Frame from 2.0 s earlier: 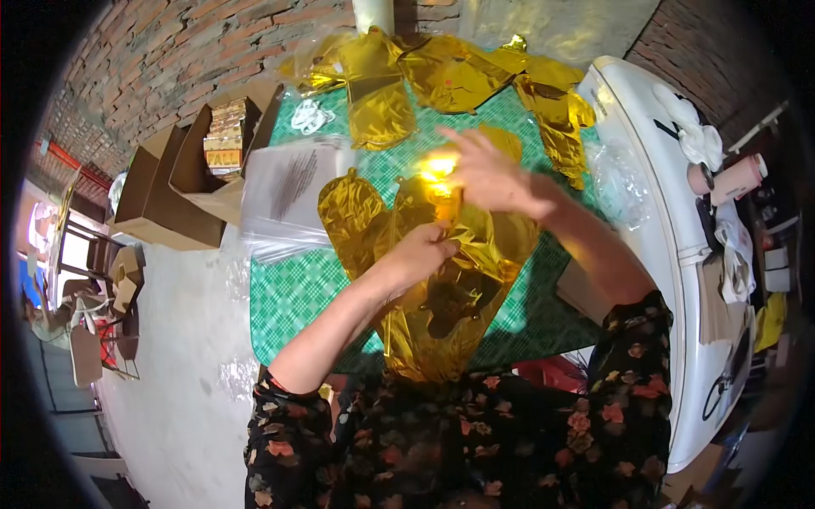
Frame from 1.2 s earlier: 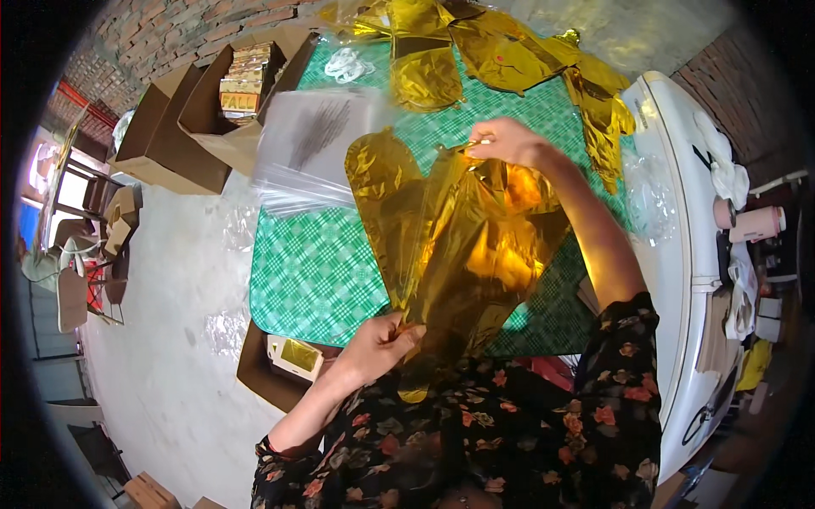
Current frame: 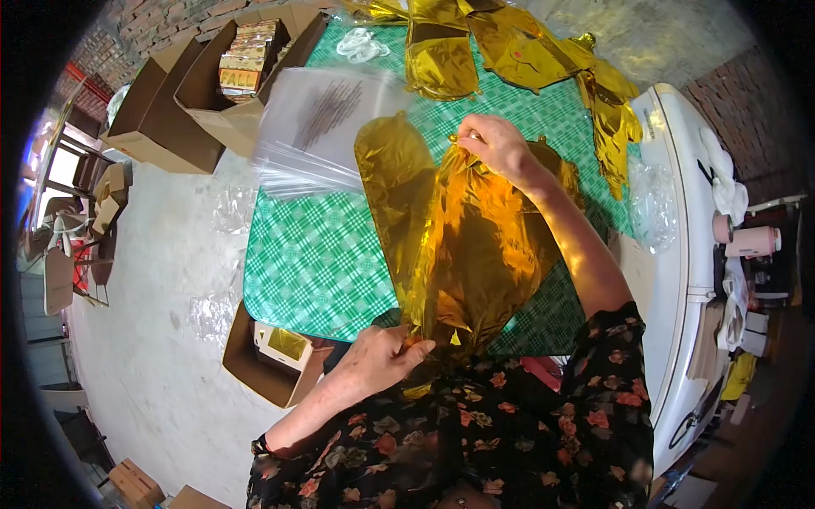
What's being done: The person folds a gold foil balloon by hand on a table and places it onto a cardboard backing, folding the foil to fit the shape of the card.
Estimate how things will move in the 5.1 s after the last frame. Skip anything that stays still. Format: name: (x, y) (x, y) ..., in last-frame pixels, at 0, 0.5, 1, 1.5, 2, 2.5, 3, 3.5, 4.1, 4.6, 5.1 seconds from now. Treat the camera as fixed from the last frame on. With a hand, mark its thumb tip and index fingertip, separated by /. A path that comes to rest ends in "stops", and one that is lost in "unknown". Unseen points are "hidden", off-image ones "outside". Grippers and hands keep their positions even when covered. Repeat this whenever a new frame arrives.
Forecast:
left hand: (429, 347)/(402, 353) (418, 351)/(401, 358) (384, 348)/(354, 355) (467, 309)/(474, 249) unknown
right hand: (460, 141)/(466, 136) (457, 142)/(465, 137) (454, 136)/(465, 132) (453, 139)/(463, 133) (525, 149)/(536, 139) (514, 155)/(524, 143) (511, 152)/(525, 145) (520, 138)/(524, 123) (519, 173)/(524, 147) (491, 308)/(504, 267) (496, 305)/(507, 267)

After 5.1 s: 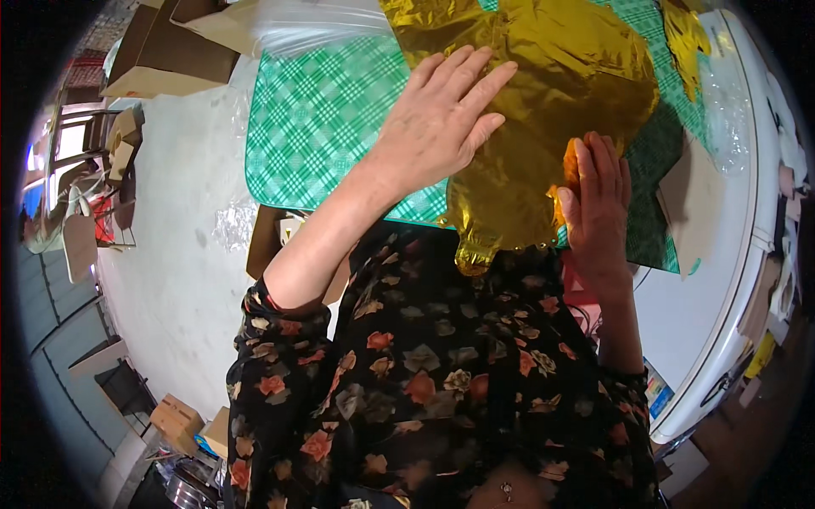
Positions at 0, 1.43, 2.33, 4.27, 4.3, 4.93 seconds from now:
left hand: (502, 118)/(513, 67) (500, 118)/(507, 74) (466, 243)/(446, 198) (448, 231)/(461, 219) (448, 230)/(461, 218) (442, 231)/(454, 220)
right hand: (560, 187)/(577, 141) (501, 273)/(513, 202) (532, 235)/(524, 203) (524, 251)/(528, 201) (524, 248)/(528, 201) (522, 238)/(520, 205)

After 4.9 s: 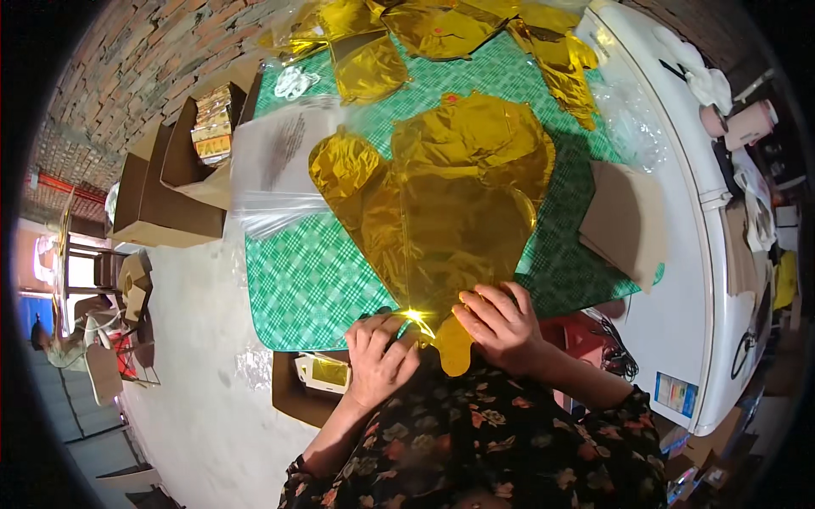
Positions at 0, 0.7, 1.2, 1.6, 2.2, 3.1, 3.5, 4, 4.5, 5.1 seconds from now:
left hand: (410, 343)/(414, 333) (415, 345)/(416, 332) (417, 345)/(416, 335) (415, 344)/(416, 334) (429, 265)/(421, 223) (464, 184)/(442, 145) (463, 166)/(442, 126) (460, 169)/(442, 129) (456, 172)/(437, 133) (463, 170)/(453, 133)
right hand: (475, 329)/(462, 306) (478, 332)/(468, 313) (472, 332)/(463, 315) (475, 332)/(462, 313) (473, 330)/(460, 313) (474, 329)/(461, 314) (470, 331)/(457, 314) (481, 354)/(470, 328) (482, 165)/(487, 127) (515, 118)/(525, 114)

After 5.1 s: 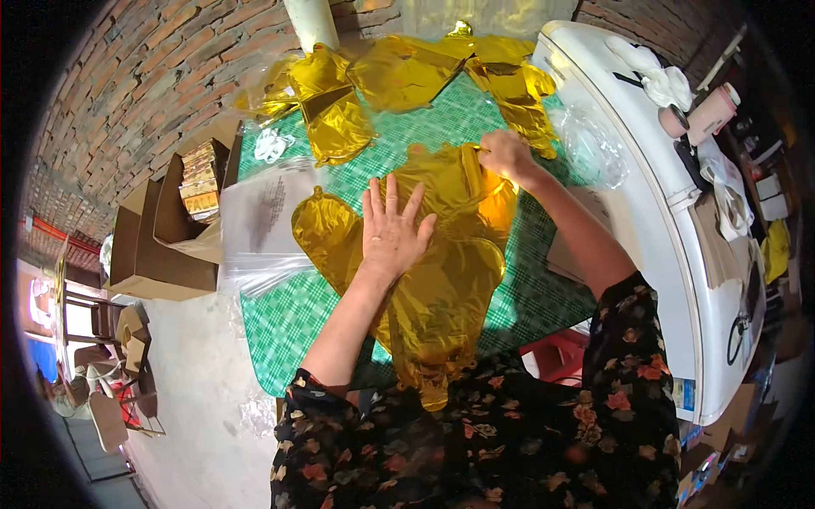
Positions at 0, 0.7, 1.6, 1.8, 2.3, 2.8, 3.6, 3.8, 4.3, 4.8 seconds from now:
left hand: (432, 217)/(419, 182) (433, 216)/(420, 181) (432, 216)/(420, 181) (430, 217)/(415, 186) (429, 220)/(407, 204) (433, 218)/(414, 192) (433, 219)/(413, 198) (433, 218)/(414, 194) (428, 216)/(405, 185) (440, 183)/(433, 155)
right hand: (478, 157)/(487, 151) (470, 140)/(472, 138) (449, 137)/(460, 135) (418, 137)/(430, 136) (464, 184)/(452, 160) (453, 215)/(441, 181) (439, 233)/(438, 183) (438, 237)/(438, 185) (435, 235)/(438, 189) (432, 235)/(439, 192)

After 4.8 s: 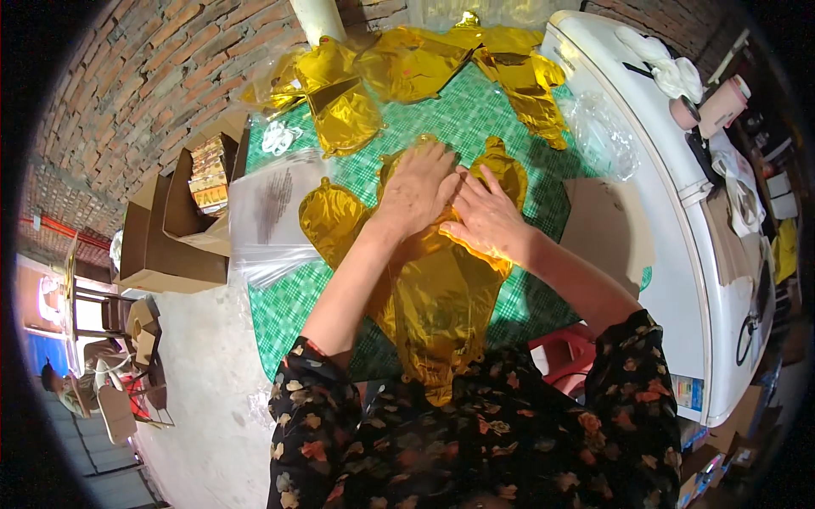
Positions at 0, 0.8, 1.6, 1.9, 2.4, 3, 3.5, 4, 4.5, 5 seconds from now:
left hand: (450, 172)/(442, 145) (441, 170)/(442, 143) (454, 172)/(443, 140) (456, 174)/(442, 140) (446, 176)/(440, 141) (450, 174)/(442, 144) (442, 176)/(444, 143) (443, 176)/(442, 143) (403, 152)/(389, 118) (448, 214)/(451, 185)
right hand: (442, 226)/(448, 182) (443, 226)/(446, 179) (514, 183)/(526, 177) (507, 176)/(519, 169) (473, 161)/(474, 168) (481, 224)/(477, 193) (459, 243)/(457, 202) stops

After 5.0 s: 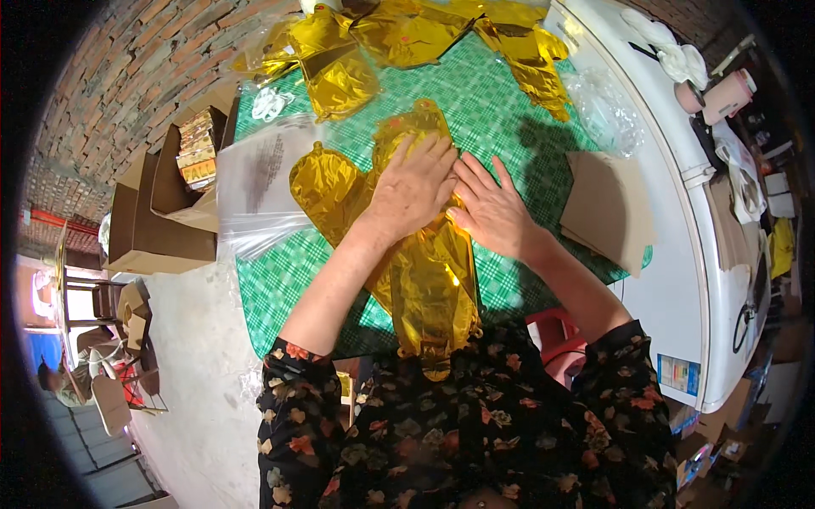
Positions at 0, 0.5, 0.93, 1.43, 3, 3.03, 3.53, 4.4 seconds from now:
left hand: (448, 181)/(452, 151) (445, 173)/(445, 136) (442, 171)/(448, 138) (439, 170)/(447, 138) (381, 172)/(364, 133) (363, 184)/(344, 149) (317, 240)/(315, 225) (329, 177)/(339, 176)
right hand: (456, 211)/(451, 173) (456, 211)/(451, 175) (454, 211)/(449, 171) (465, 255)/(456, 206) (410, 190)/(422, 154) (410, 191)/(421, 156) (406, 195)/(416, 163) (406, 197)/(412, 164)

